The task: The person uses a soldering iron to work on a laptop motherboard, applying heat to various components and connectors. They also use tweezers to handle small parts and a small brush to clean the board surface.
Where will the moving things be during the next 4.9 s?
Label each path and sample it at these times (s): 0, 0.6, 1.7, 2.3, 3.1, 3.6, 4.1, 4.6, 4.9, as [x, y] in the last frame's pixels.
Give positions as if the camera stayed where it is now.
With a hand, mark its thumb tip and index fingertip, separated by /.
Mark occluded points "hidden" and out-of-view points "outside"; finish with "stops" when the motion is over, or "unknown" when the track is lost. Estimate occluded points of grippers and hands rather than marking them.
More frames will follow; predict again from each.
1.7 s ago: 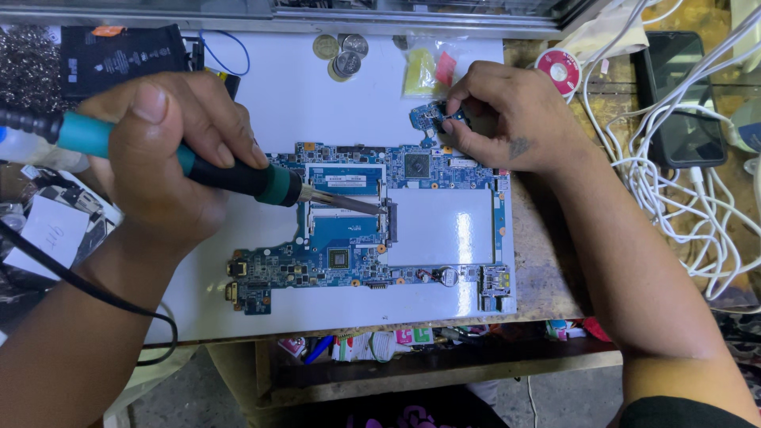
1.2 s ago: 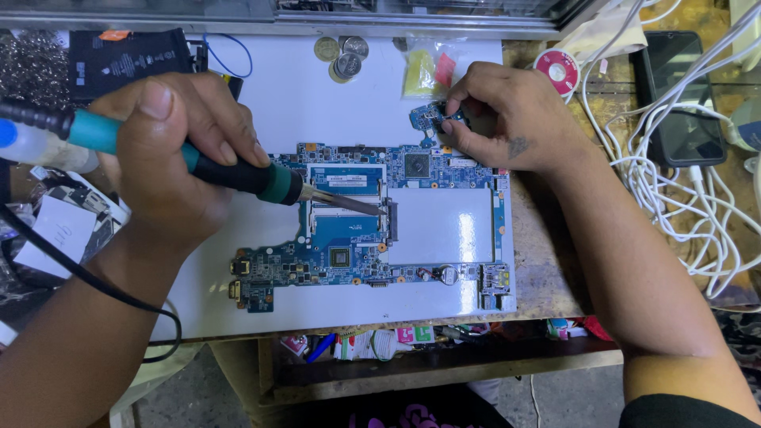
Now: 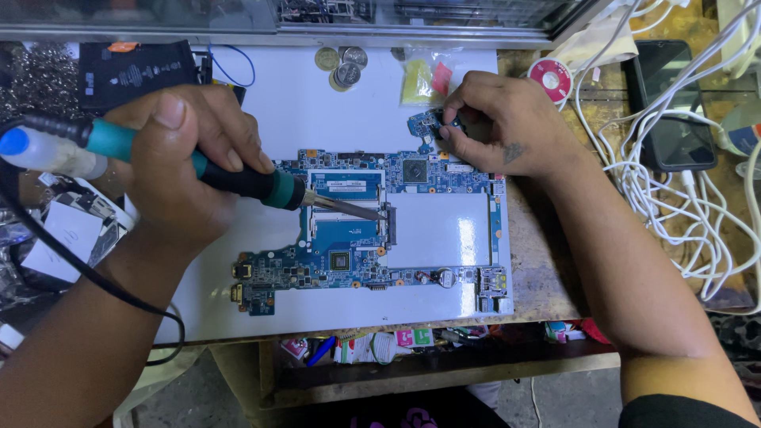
left hand: [169, 103]/[218, 168] [155, 101]/[211, 172] [150, 97]/[202, 169] stops

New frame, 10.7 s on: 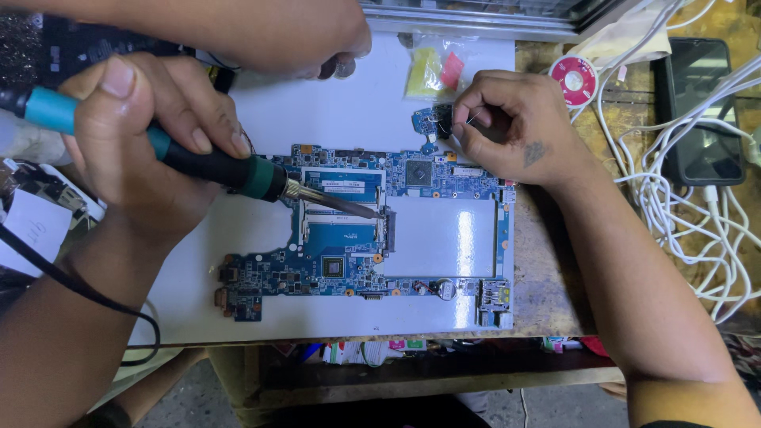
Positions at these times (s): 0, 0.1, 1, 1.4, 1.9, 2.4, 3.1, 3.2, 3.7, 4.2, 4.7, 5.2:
left hand: [120, 70]/[187, 150] [118, 71]/[187, 148] [124, 74]/[190, 155] [126, 78]/[192, 153] [132, 88]/[185, 149] [128, 80]/[188, 157] [126, 79]/[191, 154] [123, 79]/[189, 158] [123, 81]/[186, 159] [114, 77]/[185, 154] [127, 74]/[186, 149] [129, 73]/[188, 153]

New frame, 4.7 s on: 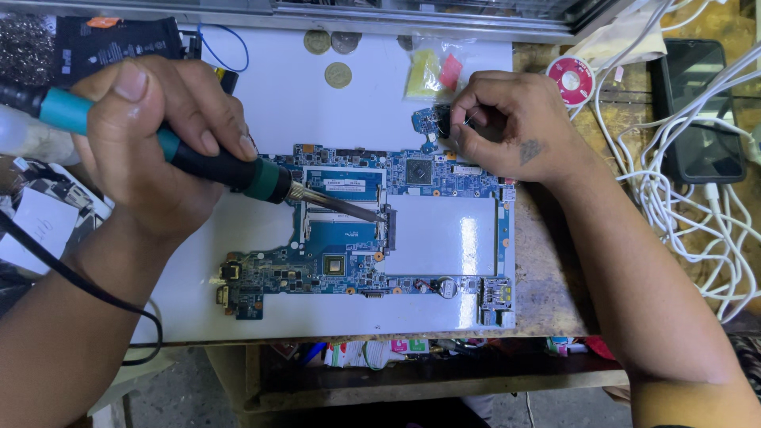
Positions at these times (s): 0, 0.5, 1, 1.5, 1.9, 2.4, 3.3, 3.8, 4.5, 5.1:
teal and black soldering iron: [224, 169] [224, 169] [224, 174] [228, 179] [230, 182] [228, 179] [230, 174] [211, 147] [236, 78] [221, 83]
left hand: [136, 77]/[191, 150] [138, 75]/[193, 154] [140, 83]/[192, 162] [148, 89]/[196, 166] [153, 89]/[199, 168] [151, 85]/[199, 166] [151, 80]/[201, 157] [116, 53]/[174, 130] [100, 8]/[193, 72] [60, 16]/[178, 86]
right hand: [462, 131]/[461, 124] [462, 129]/[461, 124] [463, 131]/[462, 122] [461, 130]/[461, 123] [459, 131]/[461, 123] [463, 130]/[461, 124] [463, 129]/[462, 124] [453, 119]/[453, 111] [446, 115]/[451, 105] [451, 123]/[451, 114]

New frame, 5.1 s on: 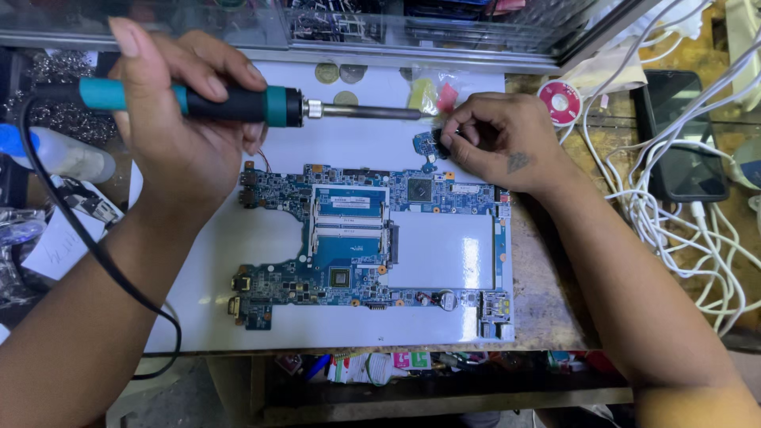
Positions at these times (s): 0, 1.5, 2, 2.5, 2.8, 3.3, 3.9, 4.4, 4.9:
teal and black soldering iron: [244, 105] [255, 189] [257, 189] stops
left hand: [113, 47]/[204, 107] [181, 91]/[220, 187] [200, 104]/[234, 183] [204, 111]/[234, 191] [197, 100]/[232, 180] [205, 102]/[235, 183] [206, 103]/[234, 180] [201, 98]/[235, 178] [207, 98]/[236, 180]

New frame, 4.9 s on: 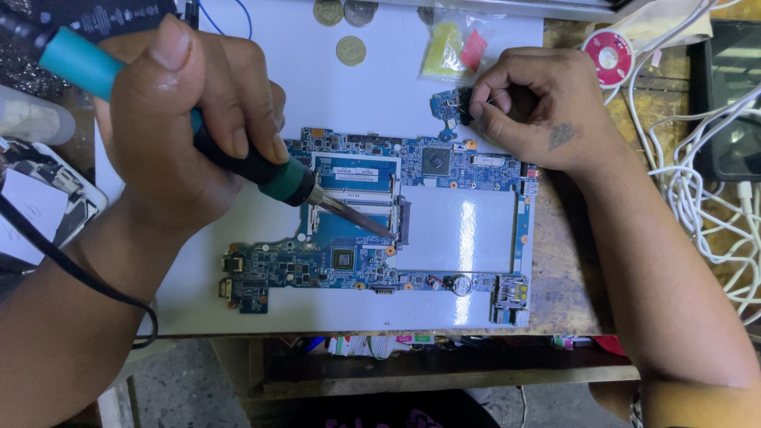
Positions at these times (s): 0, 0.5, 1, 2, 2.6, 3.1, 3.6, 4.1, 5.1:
teal and black soldering iron: [250, 166] [254, 160] [261, 135] [264, 135] [266, 137] [263, 136] [260, 139] [258, 137] [250, 152]
left hand: [168, 44]/[219, 154] [173, 40]/[222, 146] [204, 25]/[234, 118] [207, 21]/[235, 113] [206, 25]/[234, 114] [208, 20]/[235, 119] [199, 25]/[233, 123] [199, 27]/[229, 113] [181, 38]/[217, 137]

